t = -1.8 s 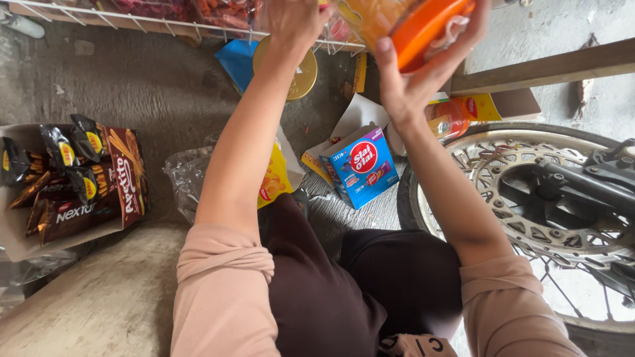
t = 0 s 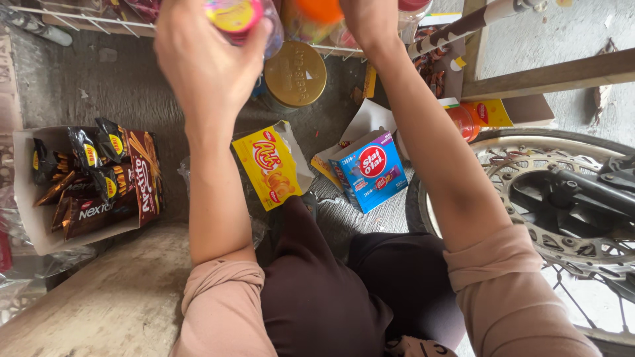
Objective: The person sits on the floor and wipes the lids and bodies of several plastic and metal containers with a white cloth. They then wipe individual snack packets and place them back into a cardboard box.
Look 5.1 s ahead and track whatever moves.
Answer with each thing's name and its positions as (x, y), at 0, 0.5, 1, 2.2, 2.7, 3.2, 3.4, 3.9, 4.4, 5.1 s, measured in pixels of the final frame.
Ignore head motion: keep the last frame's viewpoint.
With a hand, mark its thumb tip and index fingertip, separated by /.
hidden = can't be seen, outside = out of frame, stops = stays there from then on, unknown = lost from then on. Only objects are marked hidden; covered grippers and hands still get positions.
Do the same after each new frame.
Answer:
clear candy jar with pink lid: (246, 26) (246, 22) (246, 18) (5, 35) (64, 15) hidden hidden hidden hidden (87, 15)
open cardboard snack box: (87, 186) (87, 186) (87, 186) (87, 186) (87, 186) (87, 186) (87, 186) (87, 186) (73, 189) (230, 91)
jar with gold lid: (294, 75) (294, 75) (294, 75) (294, 75) (294, 75) (294, 75) (294, 75) (294, 75) (272, 80) (317, 86)
white wiping cloth: hidden hidden hidden (146, 28) (175, 29) (184, 36) (189, 49) (236, 99) (281, 80) hidden
left hand: (261, 21)/(218, 1) outside (108, 17)/(82, 18) (77, 23)/outside outside outside (166, 37)/(122, 24) (171, 109)/(143, 126) (106, 194)/(137, 194) (219, 120)/(209, 128)

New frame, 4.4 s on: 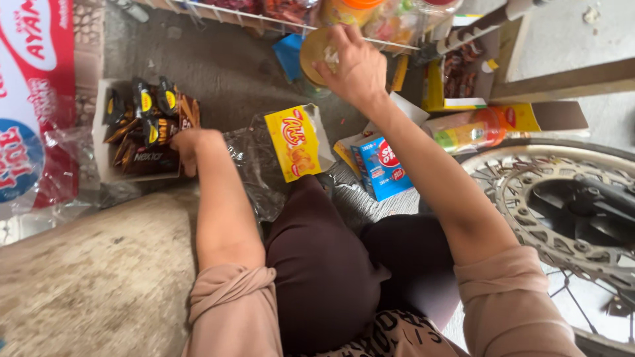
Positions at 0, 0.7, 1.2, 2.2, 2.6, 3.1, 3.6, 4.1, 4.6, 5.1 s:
open cardboard snack box: (147, 129) (283, 58) (326, 50) stops
jar with gold lid: (322, 58) (359, 70) (399, 72) (411, 57) stops
white wiping cloth: (330, 58) hidden hidden (427, 1) (334, 103) (366, 6) (338, 134) (394, 101) (411, 61) (387, 52)
bunch of brown Apetito snack packets: hidden hidden hidden (359, 59) (354, 39) (368, 83) (332, 39) (349, 56) (387, 33) (398, 34)
left hand: (166, 145)/(189, 152) (268, 97)/(258, 104) (313, 102)/(303, 76) outside/(374, 18) outside/(366, 15) (341, 1)/(394, 12) outside outside (388, 29)/outside (379, 25)/outside
right hand: (316, 70)/(330, 41) (351, 103)/(376, 32) (387, 109)/(413, 36) (402, 14)/(424, 12) (362, 125)/(345, 108) (389, 57)/(370, 13) (367, 141)/(348, 129) (386, 99)/(379, 76) (402, 67)/(408, 27) (390, 107)/(388, 60)

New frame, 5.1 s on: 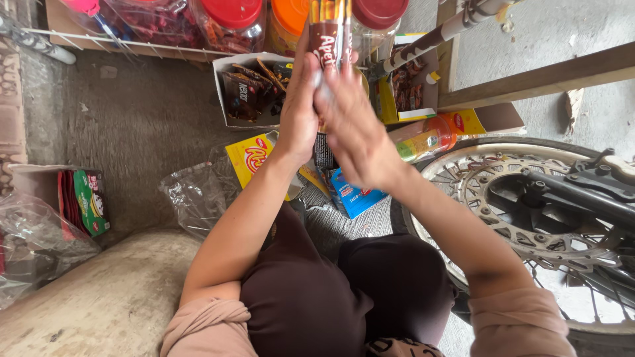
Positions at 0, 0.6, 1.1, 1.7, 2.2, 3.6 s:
white wiping cloth: (321, 84) (406, 74) (299, 158) (377, 25) (329, 100) (293, 150)
bunch of brown Apetito snack packets: (329, 64) (346, 88) (351, 81) (358, 106) (366, 93) (241, 79)
left hand: (308, 60)/(322, 24) (318, 66)/(351, 41) (321, 61)/(357, 42) (344, 89)/(364, 63) (289, 80)/(362, 30) (198, 34)/(224, 30)
right hand: (335, 135)/(322, 93) (409, 100)/(419, 89) (335, 181)/(323, 175) (407, 54)/(395, 38) (356, 153)/(340, 133) (334, 159)/(313, 158)

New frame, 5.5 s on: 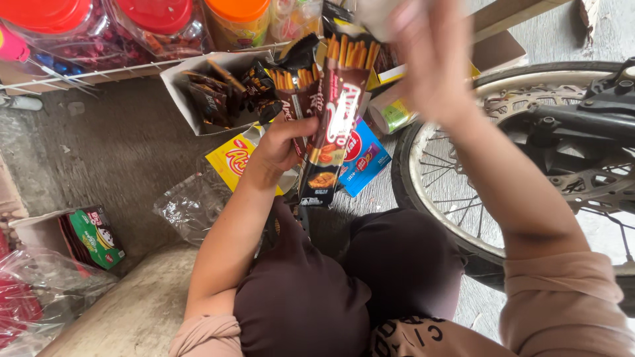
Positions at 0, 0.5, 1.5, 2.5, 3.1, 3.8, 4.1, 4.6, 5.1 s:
white wiping cloth: (377, 14) (286, 185) (303, 109) hidden (316, 110) (346, 119) (401, 100) (405, 82) (349, 24)
bunch of brown Apetito snack packets: (322, 114) (313, 84) (321, 92) (192, 96) (225, 82) (248, 94) (256, 111) (241, 115) (241, 115)
brown Apetito snack packet: hidden hidden hidden (277, 100) (284, 99) (299, 109) (325, 111) (326, 140) (321, 108)
left hand: (313, 125)/(332, 101) (301, 97)/(325, 93) (298, 106)/(320, 95) (196, 123)/(195, 55) (254, 97)/(243, 75) (264, 112)/(250, 86) (257, 116)/(254, 95) (299, 144)/(316, 70) (292, 73)/(319, 60)
right hand: (386, 37)/(382, 1) (321, 189)/(303, 189) (349, 124)/(319, 120) (293, 127)/(288, 111) (310, 99)/(311, 101) (337, 110)/(336, 112) (379, 92)/(380, 93) (377, 89)/(379, 93) (369, 62)/(358, 33)

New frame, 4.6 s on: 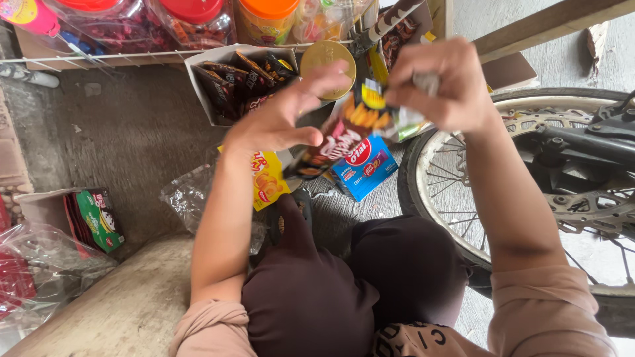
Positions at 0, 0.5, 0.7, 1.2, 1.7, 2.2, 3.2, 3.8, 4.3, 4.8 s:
white wiping cloth: (425, 84) (375, 24) (296, 104) (355, 31) (305, 173) (338, 150) (348, 135) hidden hidden hidden
brown Apetito snack packet: (342, 137) (337, 106) (333, 93) (337, 120) (326, 85) (278, 68) (319, 92) (295, 110) hidden hidden
left hand: (316, 138)/(337, 68) (313, 69)/(338, 59) (307, 61)/(317, 34) (320, 74)/(336, 51) (299, 60)/(310, 28) (231, 45)/(258, 20) (261, 108)/(262, 103) (245, 103)/(246, 100) (264, 118)/(257, 107) (269, 76)/(258, 71)
right hand: (396, 89)/(399, 94) (391, 62)/(384, 33) (338, 147)/(315, 136) (380, 84)/(350, 62) (340, 183)/(317, 178) (352, 133)/(323, 123) (322, 112)/(332, 79) (298, 125)/(293, 94) (288, 72)/(293, 68) (282, 65)/(292, 63)

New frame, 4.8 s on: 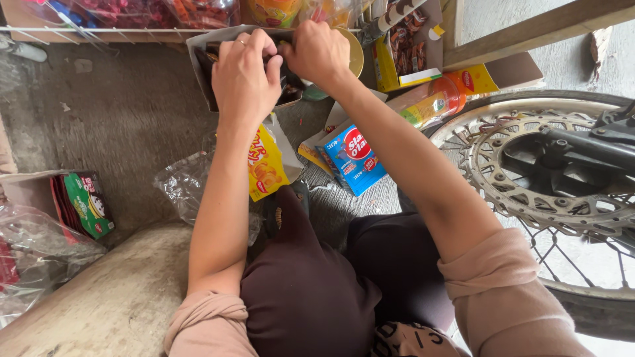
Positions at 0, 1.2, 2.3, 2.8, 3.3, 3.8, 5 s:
white wiping cloth: hidden outside (296, 92) (351, 112) hidden hidden (311, 78)
brown Apetito snack packet: (285, 52) (310, 96) (311, 79) (234, 63) (282, 42) (303, 50) hidden
left hand: (278, 61)/(267, 54) (277, 56)/(307, 40) (282, 48)/(316, 39) (208, 37)/(205, 3) (259, 61)/(244, 21) (260, 70)/(272, 53) (214, 27)/(203, 22)
right hand: (289, 51)/(299, 49) (317, 79)/(307, 30) (338, 127)/(295, 112) (373, 110)/(352, 93) (296, 56)/outside (331, 55)/(360, 5) (291, 105)/(292, 44)

